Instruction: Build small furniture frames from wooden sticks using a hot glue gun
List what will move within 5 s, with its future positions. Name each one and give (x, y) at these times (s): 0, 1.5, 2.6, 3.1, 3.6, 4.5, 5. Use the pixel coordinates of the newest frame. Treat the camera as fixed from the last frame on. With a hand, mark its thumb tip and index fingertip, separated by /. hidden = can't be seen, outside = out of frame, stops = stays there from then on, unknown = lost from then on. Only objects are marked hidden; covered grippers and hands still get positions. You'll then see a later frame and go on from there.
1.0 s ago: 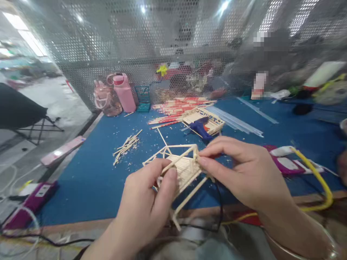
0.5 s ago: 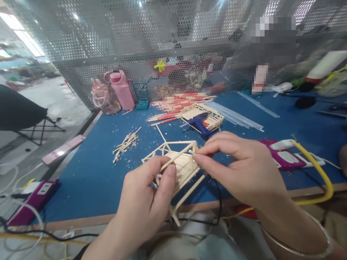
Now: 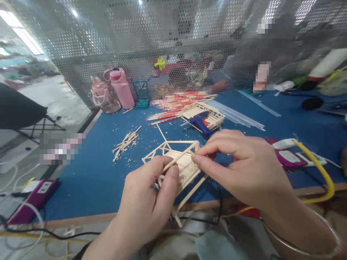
wooden stick bed frame with cross-braced ends: (179, 169) (164, 164) (159, 174) (160, 165) (170, 163) (159, 158) (159, 163)
left hand: (173, 168)/(177, 173) (153, 165)/(148, 152) (154, 172)/(132, 142) (158, 177)/(138, 146) (141, 163)/(130, 144) (149, 161)/(143, 166) (164, 199)/(149, 191)
right hand: (197, 153)/(202, 165) (183, 162)/(181, 151) (177, 188)/(174, 171) (176, 162)/(175, 155) (162, 141)/(159, 137) (208, 158)/(205, 175) (174, 187)/(173, 180)

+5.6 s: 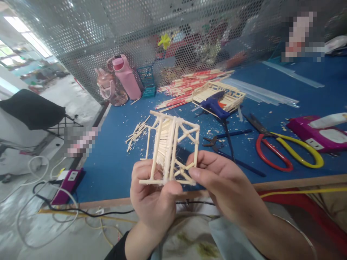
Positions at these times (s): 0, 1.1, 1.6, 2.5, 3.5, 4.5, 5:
wooden stick bed frame with cross-braced ends: (170, 150) (163, 149) (161, 150) (160, 152) (159, 152) (163, 144) (174, 135)
left hand: (180, 185)/(163, 180) (166, 179)/(155, 177) (171, 183)/(154, 179) (172, 184)/(155, 181) (173, 184)/(155, 181) (138, 164)/(134, 146) (188, 151)/(190, 155)
right hand: (185, 169)/(187, 171) (189, 178)/(175, 161) (179, 167)/(176, 166) (179, 158)/(184, 147) (194, 148)/(190, 142) (186, 150)/(198, 127) (192, 153)/(203, 132)

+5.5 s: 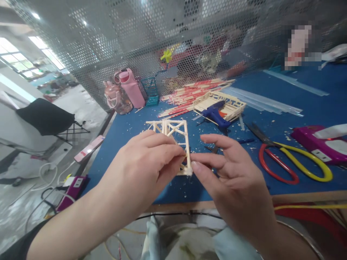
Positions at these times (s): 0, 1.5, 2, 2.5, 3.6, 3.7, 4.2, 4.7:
wooden stick bed frame with cross-braced ends: (172, 143) (141, 150) (155, 160) (170, 171) (179, 161) (173, 159) (172, 162) (171, 164)
left hand: (183, 156)/(184, 160) (140, 161)/(134, 150) unknown
right hand: (193, 160)/(195, 151) (206, 180)/(210, 190) (182, 158)/(178, 166) (204, 170)/(173, 146) (237, 167)/(224, 168) (239, 146)/(218, 145) (187, 156)/(160, 140) (181, 177)/(158, 144)

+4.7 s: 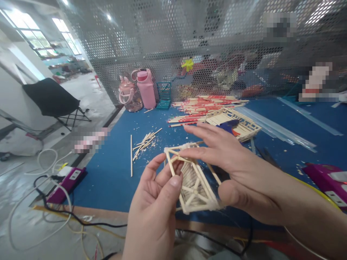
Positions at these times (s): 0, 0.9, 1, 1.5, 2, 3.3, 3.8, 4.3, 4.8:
wooden stick bed frame with cross-braced ends: (194, 181) (191, 186) (191, 184) (193, 182) (191, 181) (180, 139) (176, 135) (176, 140) (187, 136)
long thin wooden stick: (131, 155) (131, 155) (131, 155) (131, 155) (131, 155) hidden hidden (154, 131) (156, 130)
left hand: (181, 171)/(168, 156) (173, 158)/(163, 150) (175, 156)/(158, 139) (175, 156)/(146, 127) (174, 153)/(148, 126) (155, 147)/(166, 144) (160, 141)/(164, 130) (148, 134)/(151, 134) (144, 134)/(146, 135)
right hand: (221, 206)/(178, 154) outside/(170, 156) outside/(169, 156) (193, 241)/(174, 147) (192, 237)/(173, 144) (201, 146)/(208, 150) (191, 147)/(196, 150) (192, 158)/(194, 159) (197, 147)/(202, 150)

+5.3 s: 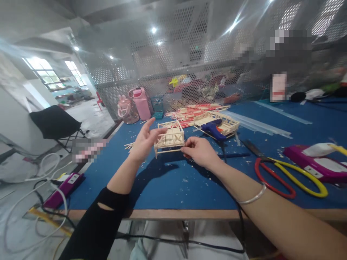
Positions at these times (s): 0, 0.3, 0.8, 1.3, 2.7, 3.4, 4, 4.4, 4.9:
wooden stick bed frame with cross-braced ends: (170, 138) (169, 139) (169, 142) (169, 142) (169, 131) (170, 140) (168, 124) (172, 134) (239, 82)
long thin wooden stick: (164, 130) (168, 143) (171, 149) (170, 149) (165, 131) (165, 147) (161, 141) (160, 138) (158, 135)
left hand: (157, 126)/(153, 118) (174, 149)/(164, 123) (175, 154)/(173, 132) (175, 157)/(172, 130) (157, 138)/(161, 139) (159, 156)/(161, 148) (144, 134)/(149, 134) (145, 131)/(152, 131) (152, 137)/(153, 140)
right hand: (182, 151)/(185, 151) (180, 155)/(182, 157) (180, 161)/(183, 162) (180, 161)/(184, 162) (177, 143)/(183, 144) (182, 148)/(189, 149) (192, 114)/(195, 115) (195, 122)/(191, 124) (244, 97)/(233, 99)

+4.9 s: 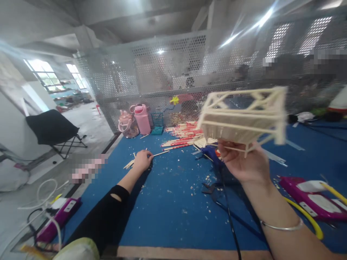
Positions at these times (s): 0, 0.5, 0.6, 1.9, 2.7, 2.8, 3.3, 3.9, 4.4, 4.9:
wooden stick bed frame with cross-braced ends: (241, 119) (177, 148) (172, 159) (170, 166) (173, 155) (173, 155) (159, 147) (184, 161) (181, 165) (186, 159)
long thin wooden stick: (159, 154) (190, 167) (188, 172) hidden hidden hidden hidden hidden hidden hidden
left hand: (153, 156)/(155, 159) (184, 169)/(180, 148) (177, 162)/(184, 156) (153, 161)/(154, 156) (157, 161)/(147, 151) (158, 161)/(147, 152) (144, 157)/(133, 149) (146, 163)/(149, 150) (162, 164)/(163, 167) unknown
right hand: (246, 133)/(236, 134) (202, 149)/(194, 154) (195, 153)/(188, 161) (196, 157)/(201, 155) (195, 159)/(187, 163) (190, 162)/(191, 171) (221, 143)/(230, 159) (199, 154)/(188, 159) (196, 160)/(186, 162) (200, 154)/(192, 154)

